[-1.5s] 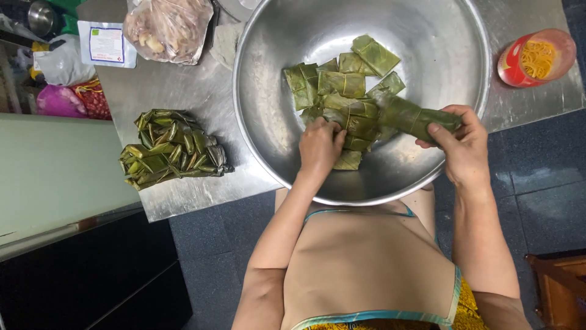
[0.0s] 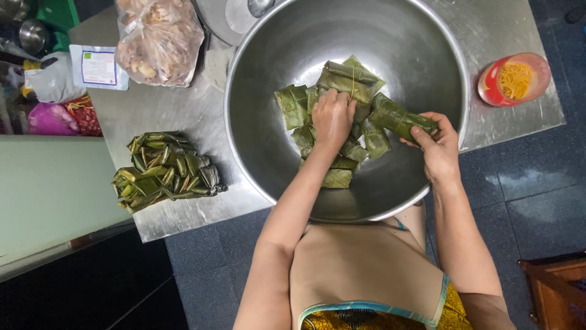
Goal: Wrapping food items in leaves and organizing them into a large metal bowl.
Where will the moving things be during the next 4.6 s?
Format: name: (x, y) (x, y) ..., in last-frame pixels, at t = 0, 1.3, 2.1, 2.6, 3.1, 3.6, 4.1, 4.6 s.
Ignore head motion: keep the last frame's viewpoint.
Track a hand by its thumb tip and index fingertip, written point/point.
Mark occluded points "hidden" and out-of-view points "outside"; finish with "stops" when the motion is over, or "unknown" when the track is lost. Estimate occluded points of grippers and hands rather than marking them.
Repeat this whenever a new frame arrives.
thick bundle of leaf packets: (350, 83) (348, 85) (343, 96) (342, 97) (338, 102) (346, 100) (357, 98) (311, 122)
green leaf-wrapped packet: (401, 121) (359, 120) (352, 124) (350, 125) hidden hidden hidden hidden
left hand: (354, 106)/(346, 103) (335, 107)/(334, 106) (339, 114)/(338, 111) (341, 115)/(339, 113) (335, 115)/(334, 113) (317, 78)/(311, 64) (345, 69)/(345, 59) (271, 104)/(302, 85)
right hand: (413, 126)/(420, 115) (367, 124)/(371, 114) (357, 125)/(361, 115) (358, 130)/(362, 120) (349, 121)/(355, 113) (376, 99)/(393, 91) (375, 84)/(386, 83) (298, 151)/(291, 105)

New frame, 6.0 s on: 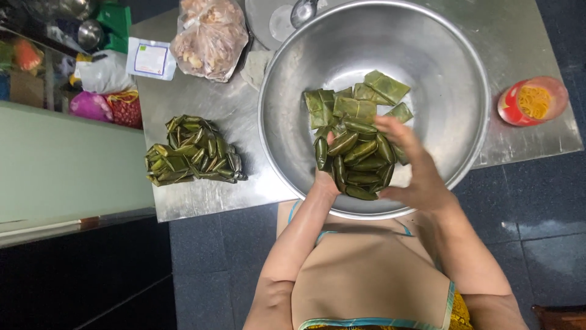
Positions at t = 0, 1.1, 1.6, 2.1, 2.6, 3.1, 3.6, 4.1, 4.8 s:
thick bundle of leaf packets: (355, 160) (352, 143) (352, 142) (352, 144) (352, 143) (359, 147) (362, 148) (358, 145) (382, 143)
left hand: (329, 135)/(361, 133) (329, 116)/(357, 116) (332, 120)/(359, 120) (330, 118)/(358, 119) (330, 118)/(357, 121) (335, 124)/(361, 126) (334, 123)/(362, 123) (333, 123)/(360, 123) (362, 141)/(367, 120)
right hand: (372, 198)/(384, 118) (375, 144)/(385, 122) (371, 149)/(375, 127) (372, 151)/(375, 131) (372, 151)/(375, 132) (376, 134)/(385, 137) (366, 139)/(388, 139) (351, 172)/(364, 128) (387, 143)/(396, 122)

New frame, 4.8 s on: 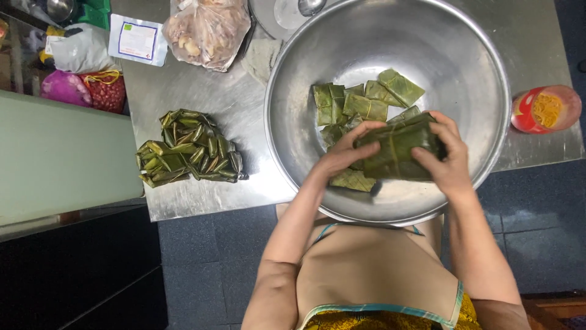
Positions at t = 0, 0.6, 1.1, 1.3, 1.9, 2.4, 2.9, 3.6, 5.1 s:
thick bundle of leaf packets: (398, 149) (322, 172) (176, 204) (187, 193) stops
banded stack of leaf packets: hidden hidden hidden hidden (375, 120) (342, 125) (329, 126) (349, 135) (341, 157)
green leaf-wrapped packet: (401, 87) (401, 87) (401, 87) (401, 87) (401, 87) (401, 87) (389, 83) (356, 139) hidden
left hand: (382, 150)/(386, 126) (316, 207)/(296, 164) (182, 206)/(162, 219) (210, 182)/(185, 196) (228, 176)/(193, 170) (334, 99)/(335, 102) (329, 110)/(329, 107) (324, 134)/(350, 105) (348, 161)/(342, 146)
right hand: (407, 152)/(418, 130) (381, 190)/(384, 146) (411, 172)/(414, 150) (394, 158)/(399, 135) (366, 135)/(379, 125) (400, 113)/(407, 97) (394, 101)/(396, 76) (370, 137)/(371, 130) (354, 164)/(360, 138)

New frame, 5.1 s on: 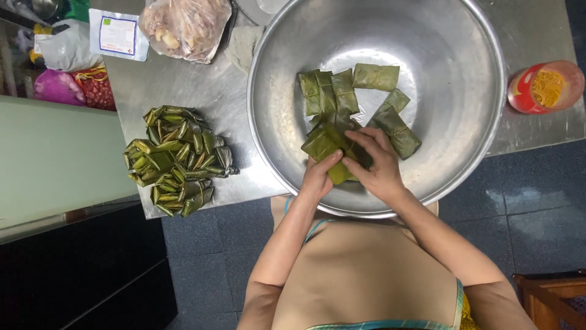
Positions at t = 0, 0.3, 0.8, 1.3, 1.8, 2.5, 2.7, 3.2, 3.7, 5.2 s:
banded stack of leaf packets: (332, 151) (324, 165) (313, 164) (311, 160) (331, 159) (329, 162) (332, 160) (319, 162) (349, 184) (318, 170)
green leaf-wrapped packet: (376, 77) (376, 77) (372, 77) (348, 142) (344, 156) hidden hidden hidden hidden hidden
green leaf-wrapped packet: (398, 131) (398, 131) (398, 131) (398, 131) (398, 131) (397, 141) (389, 127) (321, 162) hidden hidden
left hand: (340, 154)/(334, 139) (331, 168)/(323, 148) (305, 173)/(320, 140) (302, 171)/(320, 134) (335, 164)/(326, 145) (311, 161)/(334, 140) (306, 159)/(328, 147) (308, 155)/(327, 141) (337, 199)/(346, 190) (313, 177)/(320, 163)
right hand: (345, 159)/(349, 132) (347, 175)/(341, 157) (374, 91)/(375, 64) (361, 133)/(351, 121) (339, 142)/(345, 126) (377, 139)/(392, 98) (385, 144)/(394, 110) (316, 177)/(325, 156) (357, 192)/(350, 143) (538, 88)/(552, 84)

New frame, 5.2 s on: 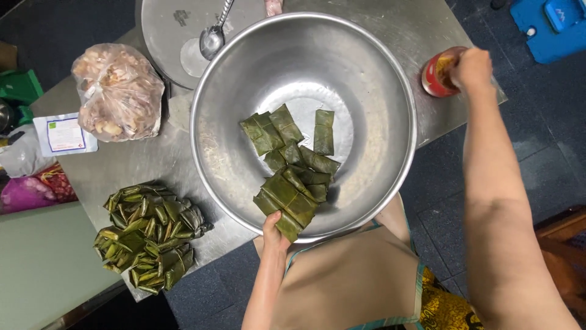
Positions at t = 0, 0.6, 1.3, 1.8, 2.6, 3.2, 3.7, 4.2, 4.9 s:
banded stack of leaf packets: (286, 204) (286, 202) (284, 203) (286, 203) (290, 210) (296, 212) (319, 222) (299, 214) (263, 194)
left hand: (281, 212)/(286, 196) (279, 211)/(285, 195) (278, 212)/(282, 195) (280, 212)/(285, 197) (268, 222)/(290, 173) (279, 216)/(298, 186) (329, 232)/(331, 197) (290, 226)/(309, 204) (251, 199)/(262, 189)
right hand: (449, 72)/(459, 65) (460, 56)/(468, 56) (448, 75)/(454, 76) (456, 66)/(460, 67) (341, 170)/(327, 139) (416, 114)/(425, 68) (339, 231)/(302, 151) (328, 226)/(307, 201) (313, 132)/(325, 97)

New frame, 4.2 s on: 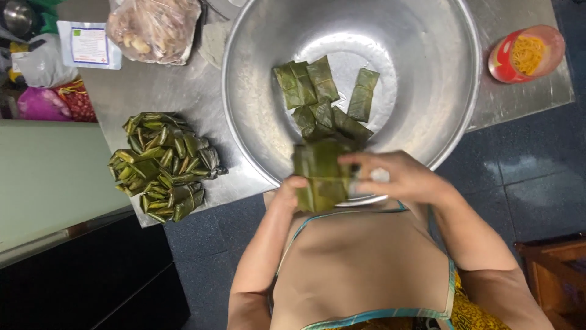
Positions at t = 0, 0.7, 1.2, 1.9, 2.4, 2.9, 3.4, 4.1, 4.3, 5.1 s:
banded stack of leaf packets: (323, 174) (286, 148) (286, 149) (274, 149) (270, 149) (286, 124) (306, 117) (319, 118) (336, 108) (341, 106)
green leaf-wrapped packet: (363, 94) (361, 87) (349, 115) hidden hidden hidden hidden hidden hidden hidden
green leaf-wrapped packet: hidden (336, 157) (336, 157) (326, 166) (333, 142) hidden hidden hidden hidden hidden
green leaf-wrapped packet: hidden hidden hidden hidden hidden (328, 155) (349, 136) (365, 111) (362, 103) (370, 108)
left hand: (308, 185)/(330, 168) (274, 151)/(285, 143) (274, 149)/(286, 144) (255, 159)/(270, 143) (258, 162)/(263, 144) (294, 126)/(280, 112) (305, 112)/(299, 108) (299, 124)/(297, 112) (329, 120)/(333, 100) (344, 93)/(342, 94)
right hand: (357, 190)/(341, 160) (352, 94)/(376, 57) (346, 135)/(353, 112) (330, 183)/(325, 160) (334, 159)/(341, 124) (334, 172)/(328, 126) (355, 156)/(357, 116) (374, 118)/(371, 114) (367, 103)/(366, 107) (379, 115)/(383, 98)

